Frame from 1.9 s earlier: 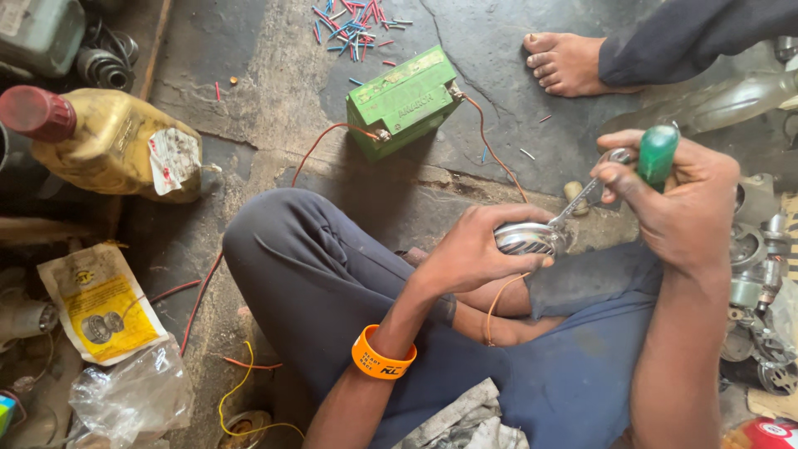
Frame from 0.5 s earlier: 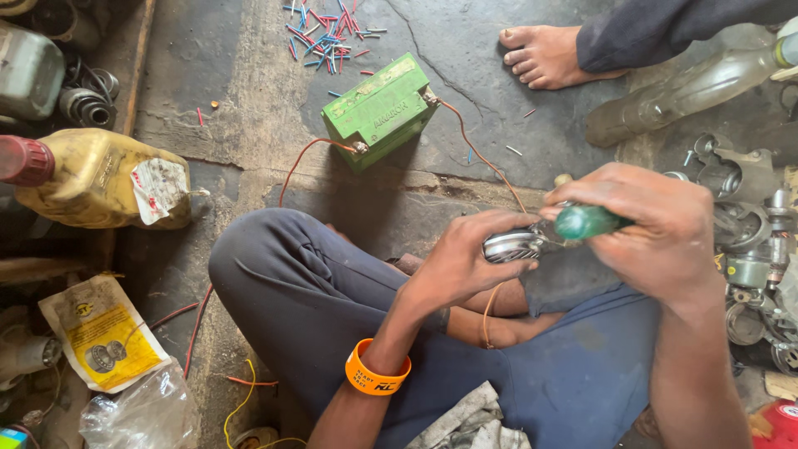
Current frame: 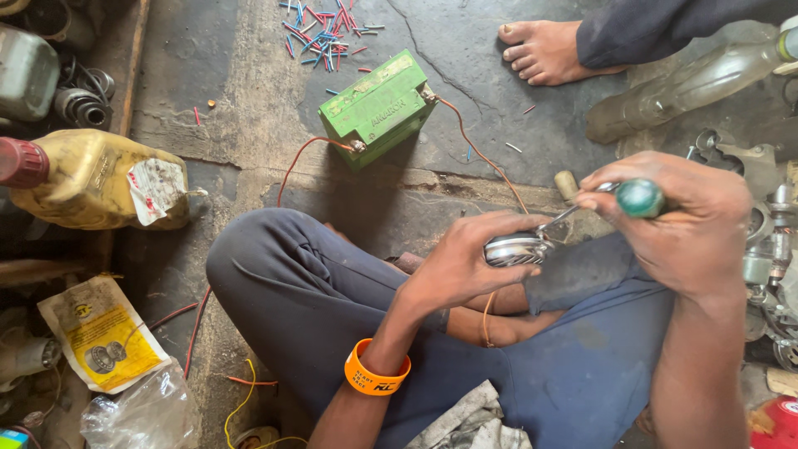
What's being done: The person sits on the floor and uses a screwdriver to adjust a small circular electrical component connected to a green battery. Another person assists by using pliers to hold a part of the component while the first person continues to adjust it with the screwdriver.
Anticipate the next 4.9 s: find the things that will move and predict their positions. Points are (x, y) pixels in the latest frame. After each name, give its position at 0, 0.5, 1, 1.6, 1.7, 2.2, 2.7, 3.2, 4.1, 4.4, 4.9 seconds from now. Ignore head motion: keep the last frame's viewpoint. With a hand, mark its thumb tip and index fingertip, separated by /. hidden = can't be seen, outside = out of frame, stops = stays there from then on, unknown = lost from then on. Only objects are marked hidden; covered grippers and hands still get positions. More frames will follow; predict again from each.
green and yellow screwdriver: (642, 201) (675, 204) (665, 210) (621, 221) (621, 213) (646, 198) (667, 218) (680, 224) (647, 219) (643, 209) (664, 222)
small steel wrench: (575, 208) (595, 205) (583, 209) (568, 218) (565, 217) (569, 214) (576, 223) (584, 224) (570, 224) (572, 218) (587, 216)
left hand: (532, 275)/(548, 220) (536, 278)/(546, 223) (532, 273)/(536, 221) (529, 276)/(537, 232) (531, 277)/(538, 236) (536, 280)/(538, 241) (536, 284)/(549, 234) (535, 281)/(551, 233) (533, 276)/(536, 236) (536, 281)/(541, 243) (533, 262)/(545, 222)
right hand: (588, 195)/(598, 182) (623, 182)/(634, 174) (603, 191)/(618, 186) (573, 204)/(586, 186) (575, 203)/(588, 177) (590, 192)/(597, 179) (608, 207)/(615, 195) (617, 209)/(631, 198) (606, 212)/(616, 199) (604, 208)/(612, 176) (615, 212)/(628, 193)

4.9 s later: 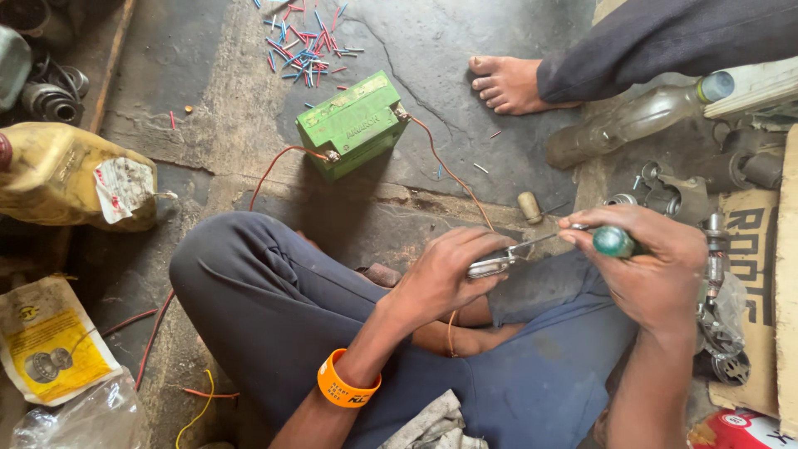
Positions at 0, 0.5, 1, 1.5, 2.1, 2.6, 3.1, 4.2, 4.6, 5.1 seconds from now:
round chrome horn: (489, 263) (492, 269) (526, 205) (537, 184) (534, 178) stops
green and yellow screwdriver: (615, 243) (643, 252) (699, 159) (707, 135) (696, 129) (694, 139) (703, 139) (696, 145) (690, 151) (759, 180)
small steel wrench: (547, 237) (560, 236) (616, 171) (627, 137) (618, 120) (602, 130) (616, 128) (620, 127) (614, 130) (593, 120)
left hand: (499, 282)/(510, 243) (502, 285)/(515, 242) (533, 228)/(550, 178) (542, 205)/(559, 154) (543, 198)/(558, 148) stops
right hand: (571, 234)/(583, 216) (589, 236)/(600, 226) (649, 155)/(657, 138) (655, 134)/(660, 118) (644, 119)/(661, 83) (641, 113)/(644, 97) (643, 124)/(650, 97) (647, 119)/(681, 102) (647, 126)/(663, 89) (727, 154)/(723, 133)

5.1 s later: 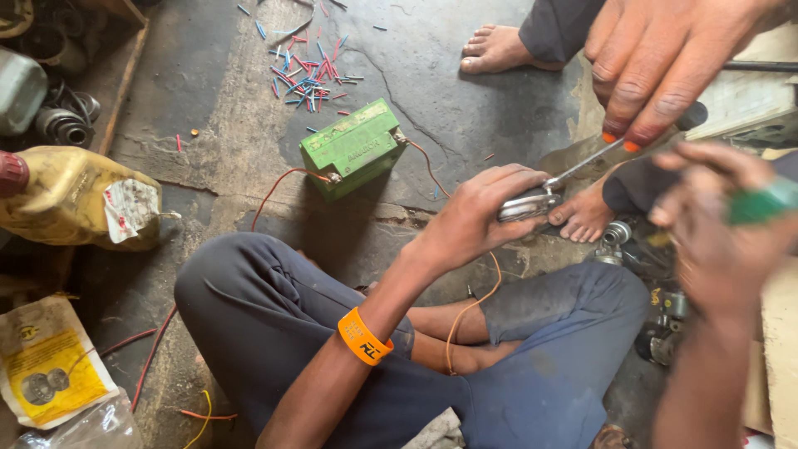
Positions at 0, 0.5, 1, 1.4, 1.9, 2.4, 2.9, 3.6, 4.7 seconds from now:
round chrome horn: (527, 205) (529, 202) (524, 197) (518, 195) (514, 196) (506, 193) (505, 189) (485, 178) (493, 184)
green and yellow screwdriver: (736, 208) (702, 370) (706, 289) (590, 304) (578, 296) (579, 294) (579, 285) (563, 272) (565, 282)
left hand: (534, 225)/(544, 176) (543, 222)/(548, 173) (537, 217)/(539, 166) (536, 215)/(536, 161) (531, 213)/(536, 162) (522, 207)/(527, 156) (519, 204)/(522, 151) (508, 189)/(500, 137) (517, 202)/(512, 139)
right hand: (704, 184)/(700, 164) (733, 395)/(727, 384) (732, 360)/(681, 318) (607, 360)/(608, 322) (603, 349)/(591, 312) (613, 337)/(570, 313) (589, 332)/(590, 293) (595, 325)/(577, 289) (603, 332)/(572, 298)

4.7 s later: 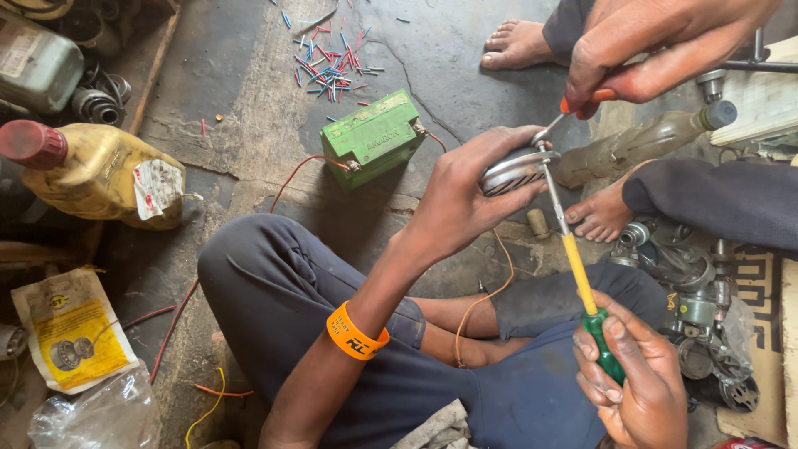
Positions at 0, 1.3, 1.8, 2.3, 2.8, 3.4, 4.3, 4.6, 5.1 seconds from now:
round chrome horn: (514, 172) (513, 190) (516, 197) (515, 199) (507, 191) (501, 193) stops
green and yellow screwdriver: (581, 277) (570, 298) (560, 302) (561, 306) (550, 300) (571, 285) (572, 279) (573, 272) (583, 287)
left hand: (536, 192)/(535, 128) (533, 214)/(545, 158) (532, 214)/(546, 165) (531, 216)/(542, 169) (529, 206)/(531, 163) (522, 206)/(522, 163) (510, 200)/(514, 154) stops
right hand: (617, 328)/(587, 294) (606, 350)/(580, 318) (591, 357)/(572, 322) (589, 362)/(569, 327) (583, 348)/(557, 317) (583, 336)/(599, 303) (610, 327)/(566, 300) (588, 323)/(586, 281) (645, 318)/(602, 288)

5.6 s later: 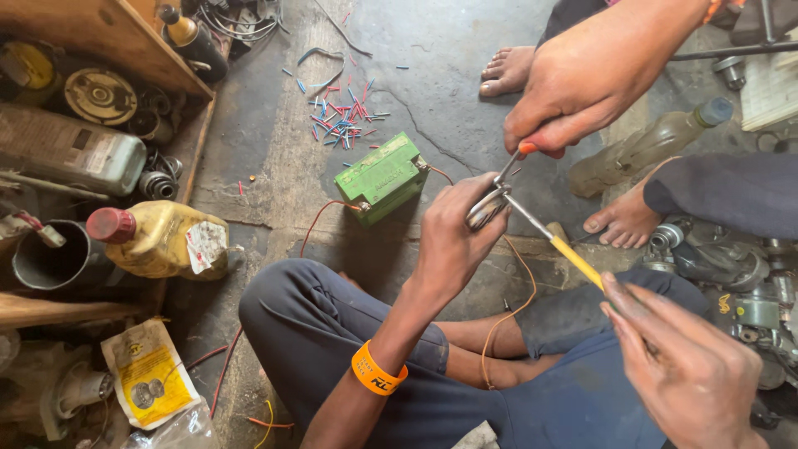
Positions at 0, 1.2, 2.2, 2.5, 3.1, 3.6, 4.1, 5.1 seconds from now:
round chrome horn: (486, 207) (481, 207) (491, 208) (492, 211) (484, 212) (481, 217) (479, 259) (475, 240)
green and yellow screwdriver: (590, 272) (598, 275) (584, 280) (586, 287) (566, 300) (523, 267) (505, 268) (471, 269)
left hand: (502, 213)/(494, 175) (494, 214)/(491, 178) (501, 219)/(496, 178) (503, 221)/(498, 179) (500, 221)/(493, 184) (500, 227)/(496, 190) (483, 264)/(484, 231) (465, 240)/(463, 219)
right hand: (614, 320)/(616, 283) (637, 316)/(645, 273) (569, 283)/(569, 269) (564, 266)/(546, 261) (536, 298)/(534, 282) (464, 274)/(459, 245) (483, 222)/(463, 232) (481, 233)/(482, 238)

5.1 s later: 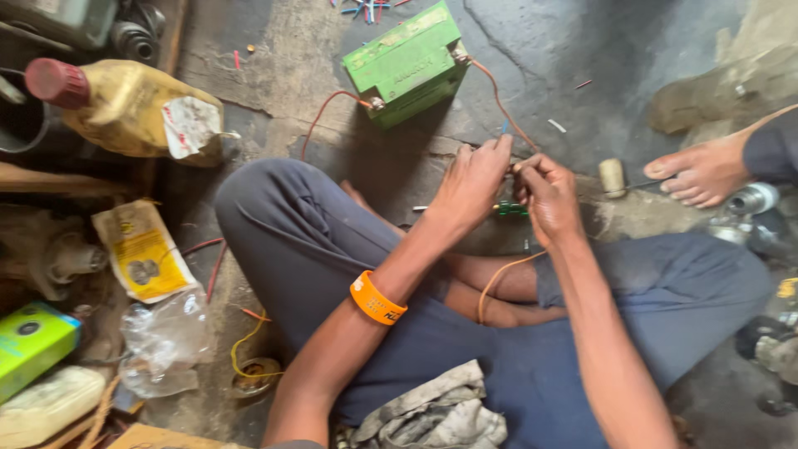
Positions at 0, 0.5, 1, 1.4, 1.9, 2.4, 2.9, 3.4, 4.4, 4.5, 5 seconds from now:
round chrome horn: (507, 176) (504, 154) (501, 139) (515, 154) (507, 172) (536, 211) (533, 209) (546, 234) (512, 200) (511, 197) (501, 221)
green and yellow screwdriver: (496, 208) (496, 208) (499, 210) (561, 220) (742, 190) (718, 216) (707, 196) (788, 236) (553, 272) (558, 280) (592, 280)
left hand: (495, 173)/(500, 148) (506, 162)/(507, 123) (507, 153)/(509, 111) (508, 166)/(514, 131) (496, 185)/(512, 161) (525, 231)/(534, 223) (529, 249)/(534, 236) (527, 255)/(537, 246) (533, 219)/(520, 185) (535, 218)/(521, 188) (528, 223)/(515, 201)
right hand: (518, 168)/(516, 174) (515, 169)/(512, 157) (516, 224)/(511, 200) (584, 240)/(573, 223) (727, 203)/(682, 233) (768, 108)/(729, 194) (670, 163)/(653, 205) (714, 246)/(699, 271) (538, 284)/(529, 269) (547, 303)/(541, 273) (605, 314)/(601, 268)

